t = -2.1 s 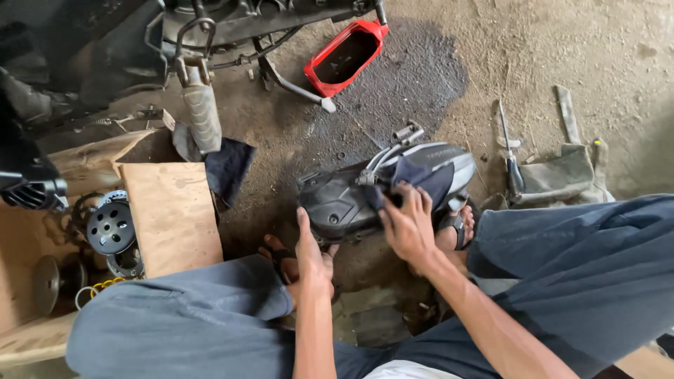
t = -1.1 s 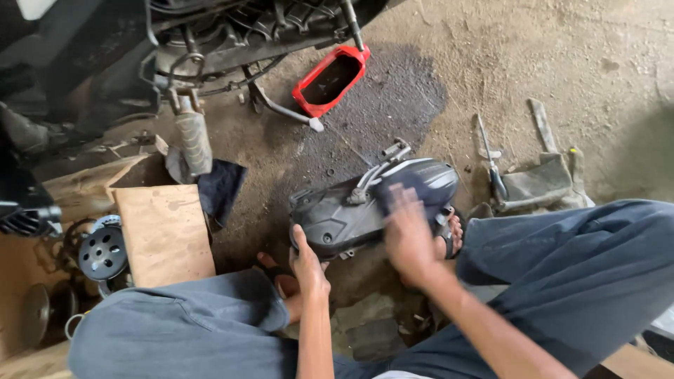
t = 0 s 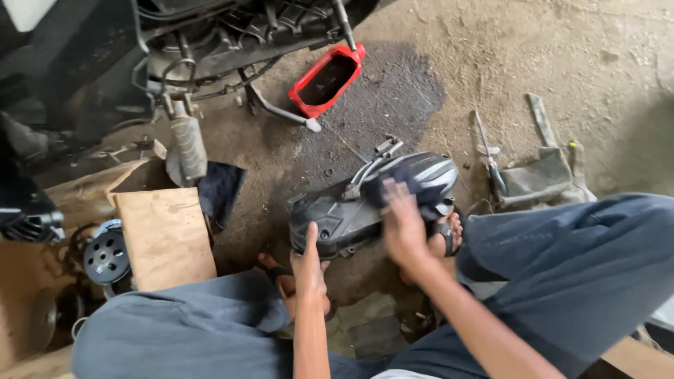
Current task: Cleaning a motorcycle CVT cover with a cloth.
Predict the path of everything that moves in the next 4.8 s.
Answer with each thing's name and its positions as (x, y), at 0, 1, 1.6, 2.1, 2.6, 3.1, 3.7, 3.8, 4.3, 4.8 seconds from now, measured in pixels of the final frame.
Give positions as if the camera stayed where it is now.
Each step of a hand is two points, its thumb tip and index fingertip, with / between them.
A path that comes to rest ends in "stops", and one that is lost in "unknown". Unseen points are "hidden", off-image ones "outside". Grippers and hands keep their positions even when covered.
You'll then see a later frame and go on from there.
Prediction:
grey motorcycle CVT cover: (371, 205) (367, 200) (367, 197) (362, 192) (367, 194) (364, 191) (361, 194) (362, 192) (364, 192) (357, 189)
dark navy cloth: (406, 193) (383, 221) (389, 239) (395, 241) (380, 241) (371, 238) (366, 241) (364, 238) (362, 240) (400, 215)
left hand: (314, 216)/(296, 243) (293, 225)/(302, 242) (294, 225)/(303, 243) (292, 228)/(304, 244) (295, 223)/(306, 239) (292, 227)/(301, 243) (290, 224)/(300, 239) (292, 226)/(301, 239) (312, 223)/(315, 236) (318, 226)/(310, 234)
right hand: (385, 210)/(380, 193) (387, 239)/(381, 217) (382, 231)/(378, 216) (395, 211)/(396, 211) (369, 211)/(386, 217) (366, 208)/(376, 209) (363, 212)/(375, 211) (357, 212)/(371, 211) (363, 213)/(374, 210) (400, 206)/(407, 196)

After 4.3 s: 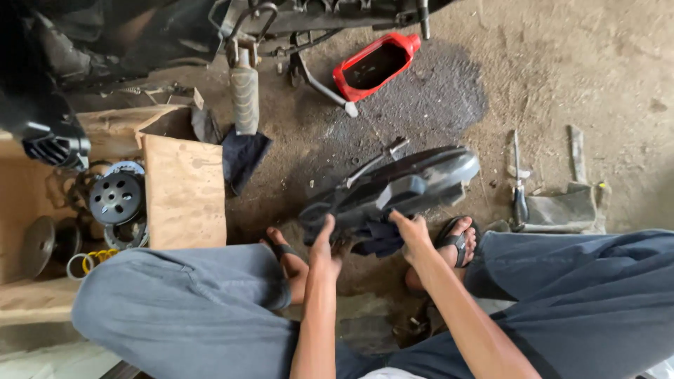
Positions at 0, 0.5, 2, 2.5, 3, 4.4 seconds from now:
dark navy cloth: (378, 238) (425, 221) (390, 216) (393, 247) (396, 208) (387, 223)
left hand: (332, 210)/(329, 225) (335, 215)/(324, 222) (341, 221)/(333, 224) (343, 225)/(334, 226) (336, 219)/(326, 224) (340, 218)/(329, 221)
right hand: (386, 211)/(395, 211) (427, 212)/(436, 204) (393, 220)/(394, 207) (399, 253)/(404, 242) (392, 226)/(388, 205) (386, 230)/(382, 204)

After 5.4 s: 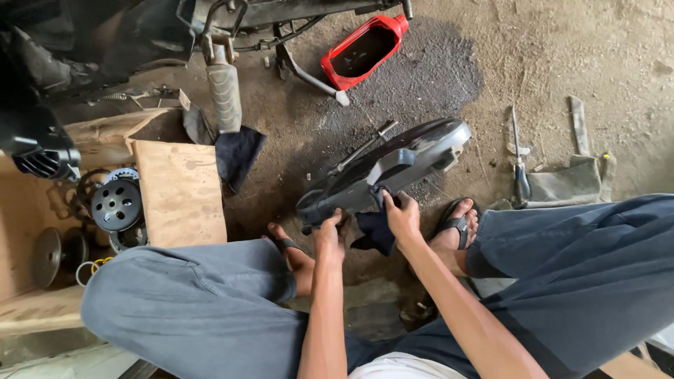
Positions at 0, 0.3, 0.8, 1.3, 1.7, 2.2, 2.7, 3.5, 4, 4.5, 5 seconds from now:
dark navy cloth: (375, 226) (373, 220) (372, 223) (371, 223) (387, 213) (380, 218) (376, 213) (379, 214) (357, 205) (366, 206) (357, 217)
left hand: (338, 209)/(326, 210) (339, 207)/(326, 212) (339, 208)/(327, 209) (341, 211)/(330, 219) (345, 212)/(333, 220) (343, 211)/(330, 220) (344, 210)/(329, 216) (318, 201)/(316, 206) (326, 204)/(324, 213) (323, 201)/(323, 210) (320, 202)/(317, 214)
right hand: (386, 195)/(390, 199) (391, 190)/(390, 195) (384, 193)/(383, 201) (382, 192)/(383, 197) (405, 182)/(405, 188) (384, 188)/(388, 193) (388, 185)/(387, 190) (395, 186)/(408, 191) (355, 198)/(355, 197) (367, 197)/(374, 190) (352, 217)/(342, 199)

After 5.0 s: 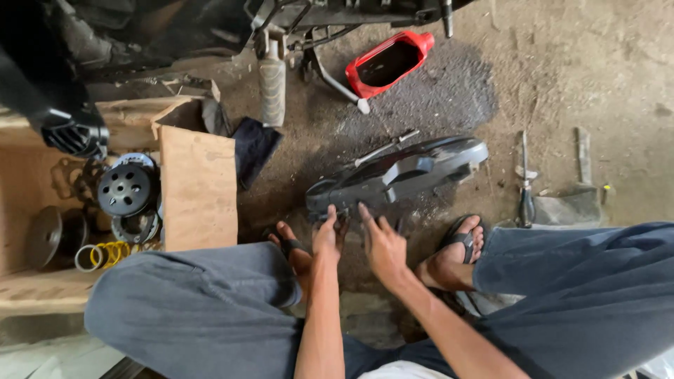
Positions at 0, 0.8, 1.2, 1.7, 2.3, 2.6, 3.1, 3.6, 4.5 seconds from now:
dark navy cloth: (371, 226) (354, 266) (441, 241) (425, 231) (432, 245) (431, 240) (432, 226) (399, 199) (436, 204)
right hand: (366, 225)/(358, 207) (353, 234)/(353, 207) (403, 228)/(387, 200) (391, 230)/(385, 194) (396, 234)/(385, 200) (396, 239)/(389, 207) (399, 230)/(386, 200) (403, 205)/(404, 199) (455, 177)/(460, 188)

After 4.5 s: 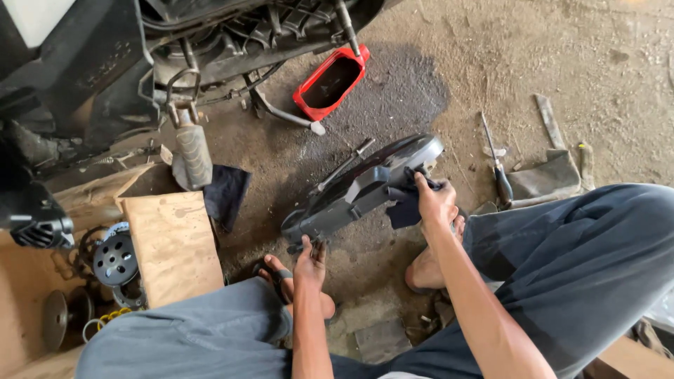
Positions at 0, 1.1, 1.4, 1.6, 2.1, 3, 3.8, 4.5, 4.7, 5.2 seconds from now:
grey motorcycle CVT cover: (362, 192) (334, 206) (332, 208) (335, 211) (332, 211) stops
dark navy cloth: (406, 204) (373, 221) (375, 228) (378, 223) (392, 215) (393, 218) (390, 218) (386, 220) (392, 220) (383, 220)
left hand: (305, 238)/(307, 239) (259, 245)/(263, 243) (300, 228)/(317, 240) (337, 206)/(344, 213) (340, 213)/(329, 223) (345, 214)/(335, 226) (347, 218)/(335, 230) (346, 221)/(334, 233) (345, 218)/(340, 225) (345, 220)/(332, 232)
right hand: (417, 174)/(427, 182) (374, 181)/(379, 187) (379, 190)/(381, 193) (384, 192)/(383, 195) (394, 205)/(396, 200) (392, 209)/(394, 202) (391, 207)/(396, 205) (383, 210)/(386, 206) (390, 207)/(393, 204) (378, 213)/(382, 209)

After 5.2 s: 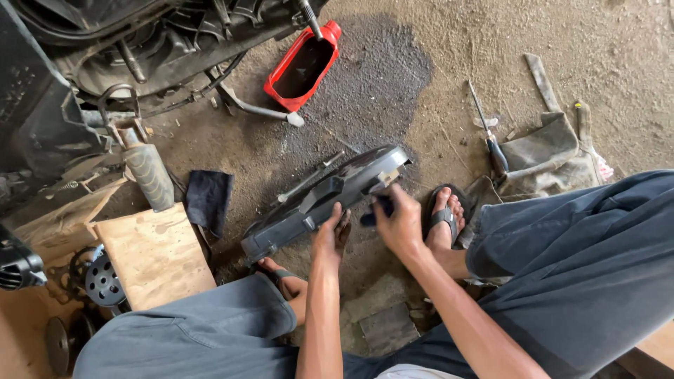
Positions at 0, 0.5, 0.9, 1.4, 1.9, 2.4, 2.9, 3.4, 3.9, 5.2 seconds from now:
dark navy cloth: (378, 210) (358, 236) (407, 187) (410, 173) (394, 202) (383, 207) (417, 180) (401, 204) (403, 181) (402, 197)
left hand: (341, 207)/(330, 219) (339, 208)/(331, 219) (343, 204)/(335, 214) (339, 203)/(339, 210) (335, 201)/(337, 208) (337, 201)/(338, 206) (336, 201)/(336, 208) (337, 201)/(337, 210) stops
right hand: (372, 201)/(376, 197) (355, 229)/(356, 219) (412, 181)/(411, 176) (399, 194)/(398, 166) (397, 195)/(397, 167) (395, 189)/(396, 164) (424, 173)/(422, 161) (410, 169)/(410, 171) (397, 168)/(405, 167) (404, 163)/(406, 169)

